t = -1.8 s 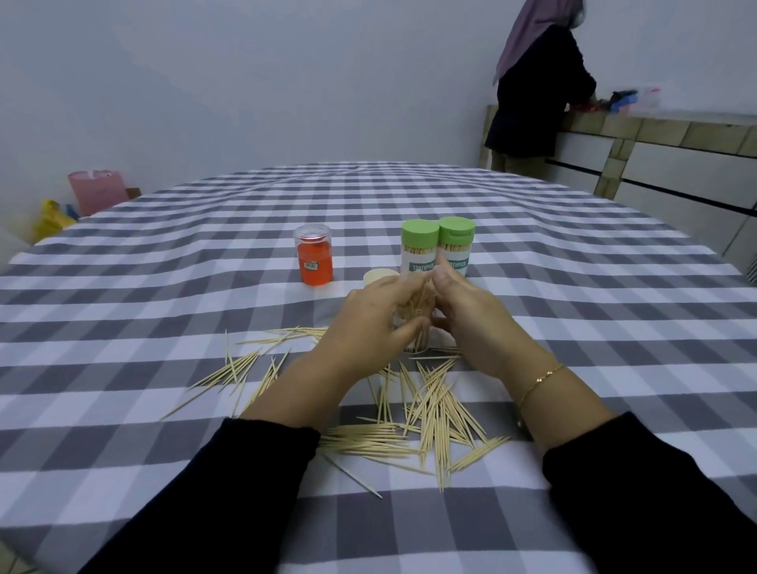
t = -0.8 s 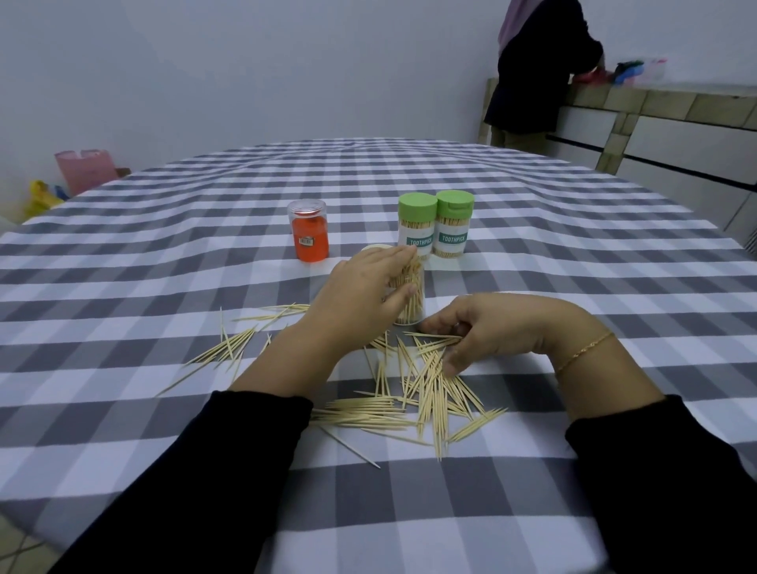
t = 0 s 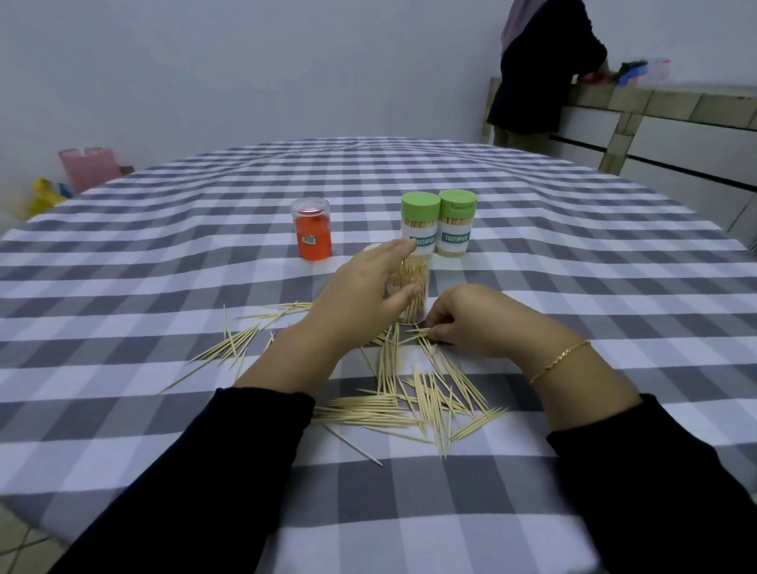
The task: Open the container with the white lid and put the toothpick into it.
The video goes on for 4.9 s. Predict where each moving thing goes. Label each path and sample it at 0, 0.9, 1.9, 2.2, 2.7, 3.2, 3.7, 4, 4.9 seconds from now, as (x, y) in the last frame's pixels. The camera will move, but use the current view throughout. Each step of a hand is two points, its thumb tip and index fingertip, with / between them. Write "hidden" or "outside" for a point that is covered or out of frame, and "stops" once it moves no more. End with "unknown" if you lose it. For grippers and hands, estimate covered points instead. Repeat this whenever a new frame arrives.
clear toothpick container: (409, 290) (409, 291) (413, 292) (414, 292) (409, 297) (407, 297) (413, 300) (410, 296) (394, 282)
small bunch of toothpicks: (423, 331) (451, 291) (447, 231) (425, 263) (416, 274) hidden hidden hidden hidden
left hand: (417, 282)/(414, 229) (420, 281)/(392, 221) (427, 300)/(404, 225) (428, 298)/(407, 217) (407, 252)/(410, 222) (405, 256)/(408, 232) (420, 268)/(427, 243) (423, 291)/(421, 235) (412, 285)/(389, 213)
right hand: (427, 328)/(423, 329) (463, 286)/(457, 292) (436, 236)/(427, 226) (424, 257)/(415, 247) (420, 258)/(407, 243) (426, 255)/(418, 219) (450, 262)/(430, 242) (445, 336)/(433, 322) (353, 333)/(398, 305)

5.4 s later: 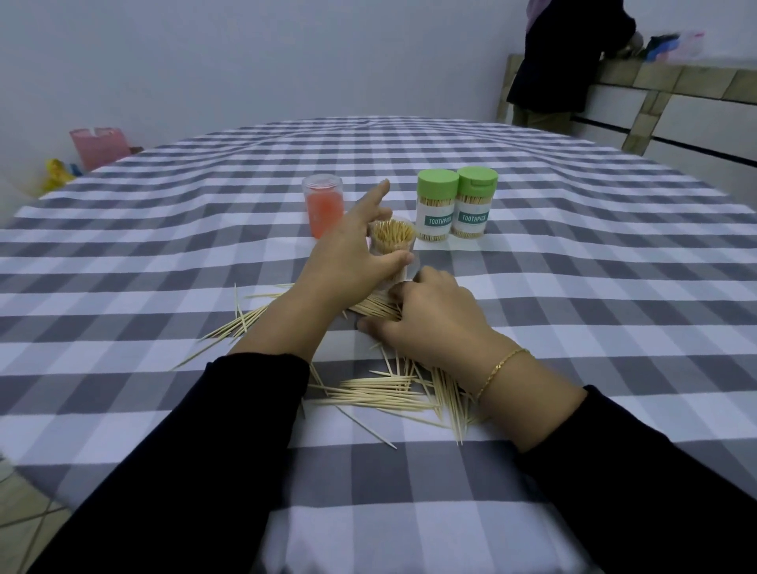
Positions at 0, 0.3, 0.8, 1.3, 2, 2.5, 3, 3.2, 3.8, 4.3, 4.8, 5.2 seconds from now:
clear toothpick container: (393, 250) (391, 251) (388, 257) (403, 266) (422, 275) (416, 274) (420, 274) (420, 275) (419, 275) (401, 271) (391, 268) (390, 267)
white lid: (398, 221) (398, 221) (398, 221) (398, 221) (398, 221) (398, 221) (398, 221) (398, 221) (398, 221) (398, 221) (398, 221) (423, 218)
small bunch of toothpicks: (381, 309) (375, 305) (409, 304) (456, 233) (427, 252) (416, 255) hidden hidden hidden hidden hidden hidden
left hand: (410, 254)/(386, 177) (408, 256)/(380, 178) (406, 256)/(374, 179) (421, 265)/(387, 185) (439, 276)/(406, 189) (438, 285)/(419, 225) (438, 281)/(411, 226) (437, 283)/(411, 225) (438, 283)/(426, 233) (418, 282)/(397, 237) (410, 278)/(387, 236) (410, 276)/(387, 238)
right hand: (357, 313)/(391, 283) (379, 293)/(384, 283) (428, 290)/(412, 285) (456, 236)/(442, 244) (434, 237)/(424, 246) (419, 234)/(416, 200) (436, 238)/(415, 227) (453, 236)/(417, 238) (433, 231)/(410, 240) (455, 226)/(441, 210) (411, 254)/(406, 233) (416, 250)/(420, 230)

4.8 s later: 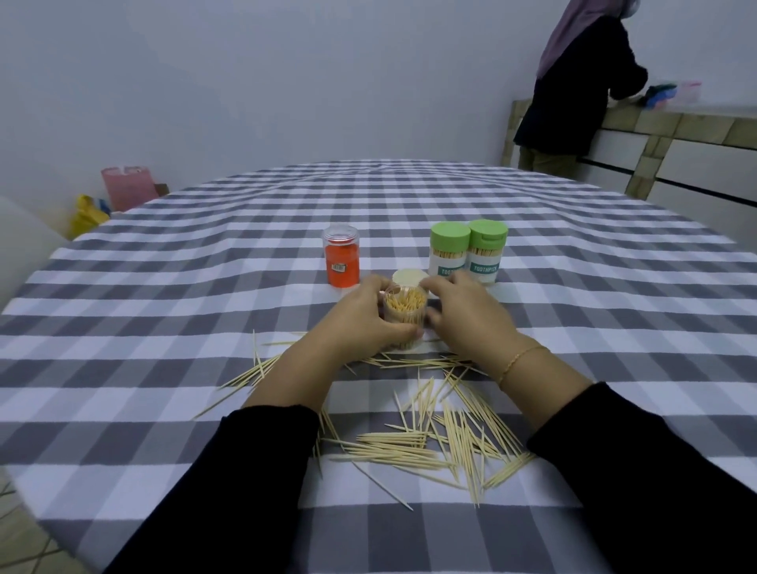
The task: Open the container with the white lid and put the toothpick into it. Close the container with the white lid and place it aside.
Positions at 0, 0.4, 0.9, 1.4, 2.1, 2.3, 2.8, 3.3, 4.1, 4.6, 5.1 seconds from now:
clear toothpick container: (405, 318) (404, 317) (417, 323) (418, 325) (418, 323) (416, 325) (418, 322) (420, 311) (407, 267) (407, 262) (411, 261)
white lid: (409, 278) (439, 285) (425, 289) (420, 293) (421, 295) (421, 293) (420, 291) (423, 279) (405, 235) (405, 232) (411, 233)
orange container: (342, 264) (342, 264) (342, 264) (342, 264) (342, 264) (342, 264) (342, 264) (342, 264) (342, 259) (357, 277) (410, 301)
clear plastic lid: (341, 236) (341, 236) (341, 236) (341, 236) (341, 236) (341, 236) (341, 236) (341, 236) (341, 235) (357, 245) (411, 284)
left hand: (423, 329)/(401, 286) (423, 326)/(401, 288) (431, 329)/(418, 304) (429, 336)/(418, 323) (440, 345)/(418, 312) (440, 340)/(414, 306) (441, 343)/(422, 323) (444, 328)/(412, 300) (365, 266)/(331, 233) (374, 284)/(347, 249) (430, 321)/(398, 281)
right hand: (423, 303)/(419, 282) (429, 301)/(433, 282) (408, 298)/(419, 252) (402, 303)/(410, 257) (408, 302)/(417, 230) (397, 294)/(411, 239) (405, 297)/(406, 261) (402, 295)/(405, 257) (403, 243)/(395, 223) (405, 252)/(398, 213) (388, 307)/(404, 251)

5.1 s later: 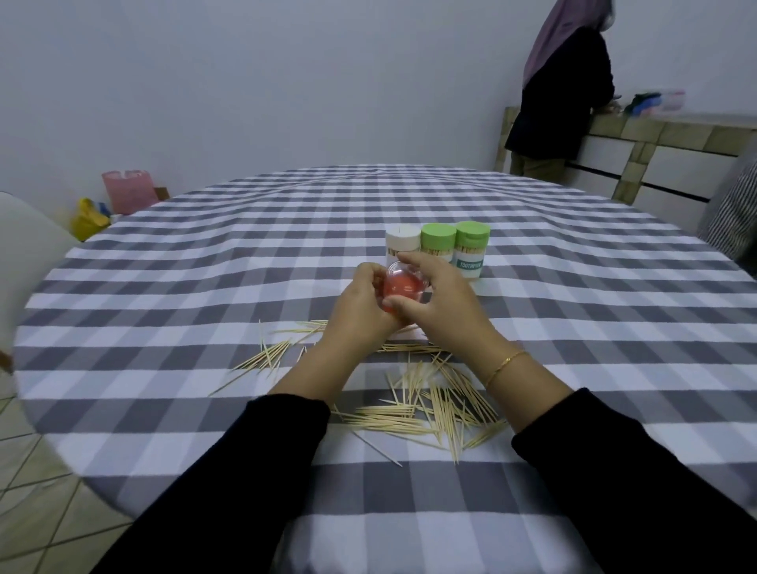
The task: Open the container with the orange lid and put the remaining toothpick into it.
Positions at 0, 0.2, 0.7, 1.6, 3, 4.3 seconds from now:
orange container: (402, 293) (403, 301) (410, 311) (411, 314) stops
clear plastic lid: (403, 278) (406, 296) (413, 289) (445, 270) hidden hidden
few wooden toothpicks: hidden hidden hidden hidden (373, 334) (368, 316)
few wooden toothpicks: hidden hidden hidden hidden (439, 347) (427, 336)
left hand: (420, 311)/(392, 275) (402, 312)/(387, 283) (419, 318)/(403, 297) (426, 320)/(403, 294) (360, 332)/(378, 315) (354, 313)/(346, 323)
right hand: (383, 298)/(397, 249) (389, 311)/(397, 266) (384, 305)/(404, 271) (436, 280)/(435, 235) (461, 324)/(450, 319) (430, 331)/(435, 341)

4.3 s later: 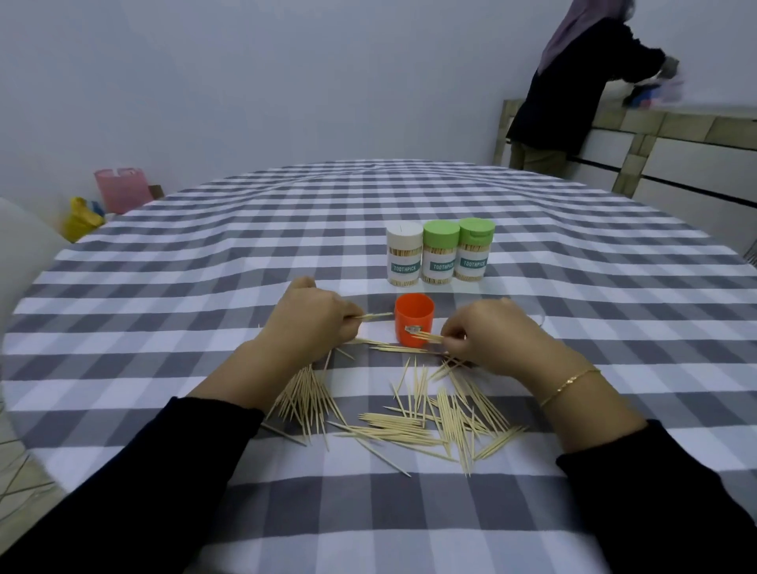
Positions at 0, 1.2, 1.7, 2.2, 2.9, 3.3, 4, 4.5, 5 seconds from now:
few wooden toothpicks: (369, 317) (407, 289) hidden hidden hidden hidden hidden hidden hidden
few wooden toothpicks: (431, 337) (424, 286) hidden hidden hidden hidden hidden hidden hidden
bundle of toothpicks: hidden hidden hidden hidden hidden hidden (420, 400) (444, 410) (452, 407)
bundle of toothpicks: hidden hidden hidden hidden (467, 384) (469, 381) (457, 370) (458, 376) (463, 373)
left hand: (355, 315)/(347, 325) (409, 280)/(406, 271) (385, 272)/(385, 271) (388, 342)/(389, 341) (411, 356)/(415, 359) (403, 359)/(417, 363) (439, 370)/(418, 374) (444, 434)/(482, 387) (448, 402)/(457, 394)
right hand: (434, 333)/(439, 343) (424, 283)/(419, 278) (457, 288)/(442, 279) (463, 354)/(442, 353) (453, 353)/(458, 361) (462, 352)/(465, 365) (470, 372)/(479, 381) (464, 383)/(475, 389) (463, 390)/(473, 389)

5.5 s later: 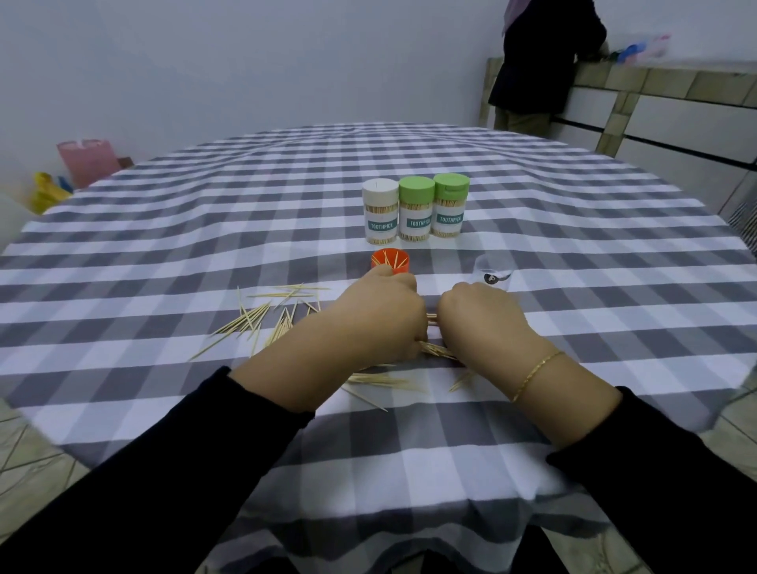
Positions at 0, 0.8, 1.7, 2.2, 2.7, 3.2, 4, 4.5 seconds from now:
bundle of toothpicks: (428, 348) (419, 332) (373, 211) (387, 238) (390, 260) hidden hidden hidden
bundle of toothpicks: (434, 320) (432, 319) hidden hidden (441, 261) (399, 232) (393, 260) (389, 259)
left hand: (428, 337)/(419, 330) (401, 336)/(402, 328) (380, 216)/(387, 215) (391, 240)/(387, 230) (382, 233)/(382, 225) (405, 271)/(372, 220) (404, 279)/(377, 228) (410, 281)/(382, 228)
right hand: (453, 316)/(447, 309) (455, 314)/(448, 307) (455, 305)/(445, 300) (463, 308)/(450, 304) (433, 254)/(427, 268) (399, 225)/(393, 221) (403, 250)/(396, 251) (426, 247)/(416, 240)

